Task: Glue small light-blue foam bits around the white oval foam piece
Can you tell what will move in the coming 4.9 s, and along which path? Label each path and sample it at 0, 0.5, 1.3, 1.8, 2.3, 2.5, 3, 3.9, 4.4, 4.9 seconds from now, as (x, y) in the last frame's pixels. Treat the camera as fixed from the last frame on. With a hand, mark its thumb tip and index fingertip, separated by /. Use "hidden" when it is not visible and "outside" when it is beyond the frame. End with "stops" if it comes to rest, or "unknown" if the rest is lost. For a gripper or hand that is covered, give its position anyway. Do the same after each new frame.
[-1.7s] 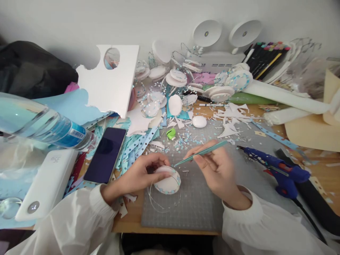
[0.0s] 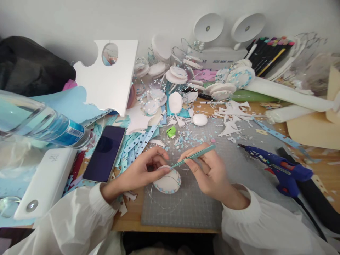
white oval foam piece with blue trim and wire loops: (167, 180) (167, 182) (168, 182) (168, 182) (166, 179) (166, 177) (171, 173) (174, 171) (171, 169) (170, 169)
teal tweezers: (194, 156) (194, 157) (189, 153) (192, 149) (201, 147) (198, 146) (194, 157) (196, 157) (195, 155) (194, 155)
left hand: (170, 170)/(168, 161) (171, 170)/(168, 162) (170, 173)/(165, 162) (170, 173)/(164, 163) (169, 168)/(163, 165) (166, 165)/(161, 162) (155, 169)/(168, 153) (157, 184)/(166, 152) (163, 188)/(166, 154) (160, 182)/(165, 153)
right hand: (186, 160)/(185, 159) (187, 160)/(186, 159) (184, 154)/(185, 155) (190, 148)/(190, 150) (200, 143)/(200, 149) (187, 153)/(186, 156) (181, 166)/(186, 168) (185, 162)/(189, 165) (182, 165)/(188, 166) (181, 166)/(188, 167)

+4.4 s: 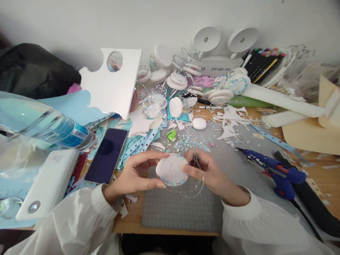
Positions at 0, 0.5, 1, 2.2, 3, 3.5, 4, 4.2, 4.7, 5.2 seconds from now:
white oval foam piece with blue trim and wire loops: (173, 170) (171, 170) (170, 175) (173, 191) stops
teal tweezers: (195, 157) (194, 157) (210, 150) (198, 154) (193, 157) (193, 158) (195, 161) (195, 160) (199, 153) (193, 163)
left hand: (165, 189)/(168, 156) (162, 182)/(167, 155) (163, 168)/(168, 158) (157, 155)/(164, 158) (167, 165)/(169, 158) (164, 162)/(167, 162) (165, 163)/(166, 164) stops
right hand: (183, 166)/(189, 168) (181, 167)/(188, 169) (201, 141)/(191, 155) (188, 152)/(189, 151) (187, 155)/(191, 154) (186, 157)/(190, 156) (187, 160)/(192, 159) (187, 157)/(192, 158) (194, 151)/(199, 151) (185, 162)/(190, 156)

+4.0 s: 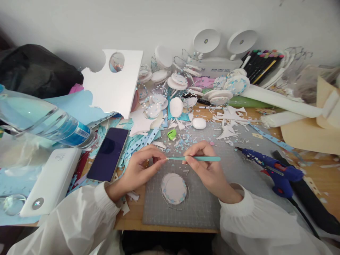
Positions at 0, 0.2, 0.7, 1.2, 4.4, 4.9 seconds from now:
teal tweezers: (195, 159) (195, 158) (199, 151) (193, 161) (157, 183) (154, 182)
tiny pale foam bit: (167, 159) (168, 159) (165, 158) (166, 160) (160, 152) (160, 153)
left hand: (166, 161)/(166, 162) (165, 162)/(167, 163) (163, 160)/(165, 162) (165, 162)/(166, 164) (163, 165)/(148, 175) (161, 166)/(147, 172)
right hand: (187, 158)/(192, 157) (187, 156)/(192, 156) (194, 149)/(199, 150) (185, 160)/(191, 154) unknown

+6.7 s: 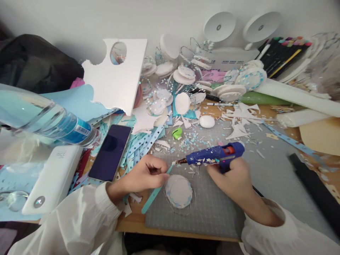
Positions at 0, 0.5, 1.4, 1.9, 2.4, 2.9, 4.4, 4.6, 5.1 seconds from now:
white oval foam piece with blue trim and wire loops: (179, 191) (179, 191) (179, 191) (179, 191) (179, 191) (179, 191) (180, 181) stops
teal tweezers: (158, 189) (158, 189) (157, 188) (158, 189) (160, 188) (166, 185) (217, 160) (217, 160) (215, 161)
blue hot glue gun: (215, 154) (215, 155) (277, 147) (291, 157) (287, 165) stops
tiny pale foam bit: (174, 163) (174, 163) (172, 161) (171, 159) (170, 158) hidden (187, 169) stops
left hand: (168, 176)/(152, 178) (169, 178)/(153, 178) (168, 173)/(150, 177) (168, 172)/(150, 177) (169, 170)/(157, 182) (166, 159)/(150, 172) (177, 177)/(176, 168) stops
right hand: (211, 161)/(218, 172) (210, 161)/(218, 173) (260, 154)/(277, 153) (271, 163)/(288, 164) (281, 175)/(295, 180) (166, 179)/(159, 176) (206, 162)/(206, 161) (204, 162)/(205, 161) (202, 163)/(202, 163)

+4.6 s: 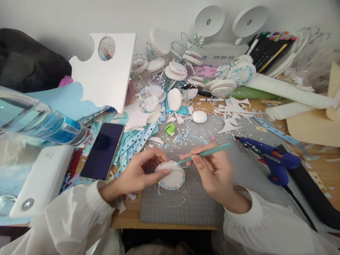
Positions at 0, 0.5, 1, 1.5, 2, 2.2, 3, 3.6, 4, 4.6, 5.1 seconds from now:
white oval foam piece with blue trim and wire loops: (171, 176) (171, 177) (170, 174) (169, 173) (168, 176) (166, 177) (167, 177) (166, 178) (170, 181) stops
teal tweezers: (206, 153) (204, 155) (206, 160) (204, 153) (199, 150) (207, 144) (193, 149) (198, 144) (203, 137) (205, 136) (207, 136)
left hand: (169, 172)/(168, 164) (168, 174)/(168, 165) (167, 171)/(166, 161) (165, 168)/(163, 159) (164, 168)/(165, 160) (164, 169)/(165, 161) (164, 171)/(167, 163) (164, 170)/(167, 162) (166, 171)/(175, 167) (117, 140)/(101, 134) (119, 141)/(104, 134)
right hand: (194, 155)/(194, 155) (192, 157)/(192, 156) (191, 162)/(193, 162) (191, 157)/(192, 154) (194, 150)/(193, 149) (202, 147)/(202, 144) (189, 151)/(188, 151) (197, 141)/(196, 142) (207, 131)/(207, 137) stops

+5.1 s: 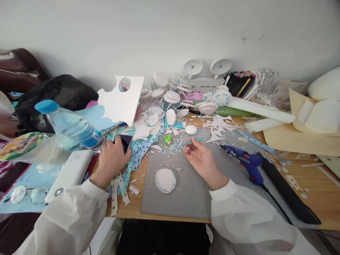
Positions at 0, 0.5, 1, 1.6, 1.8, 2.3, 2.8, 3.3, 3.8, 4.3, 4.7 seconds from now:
white oval foam piece with blue trim and wire loops: (165, 180) (165, 180) (165, 180) (165, 180) (165, 180) (165, 180) (168, 170) (168, 176) stops
teal tweezers: (192, 142) (194, 143) (195, 141) (193, 141) (192, 142) (199, 140) (196, 143) (193, 146) (187, 153) (181, 157) (194, 145)
left hand: (128, 147)/(118, 142) (129, 147)/(118, 140) (130, 147)/(118, 141) (131, 143)/(119, 135) (131, 144)/(119, 139) (170, 199)/(169, 163) (166, 181)/(168, 159) (167, 193)/(174, 165) (167, 159)/(169, 157) (164, 161)/(161, 165) (153, 147)/(151, 158)
right hand: (192, 139)/(193, 142) (191, 138)/(194, 142) (193, 139)/(195, 142) (191, 140)/(193, 143) (190, 140)/(192, 144) (191, 140)/(194, 140) (190, 143)/(194, 142) (190, 147)/(192, 145) (185, 157)/(188, 155) (180, 162)/(182, 158) (188, 145)/(189, 144)

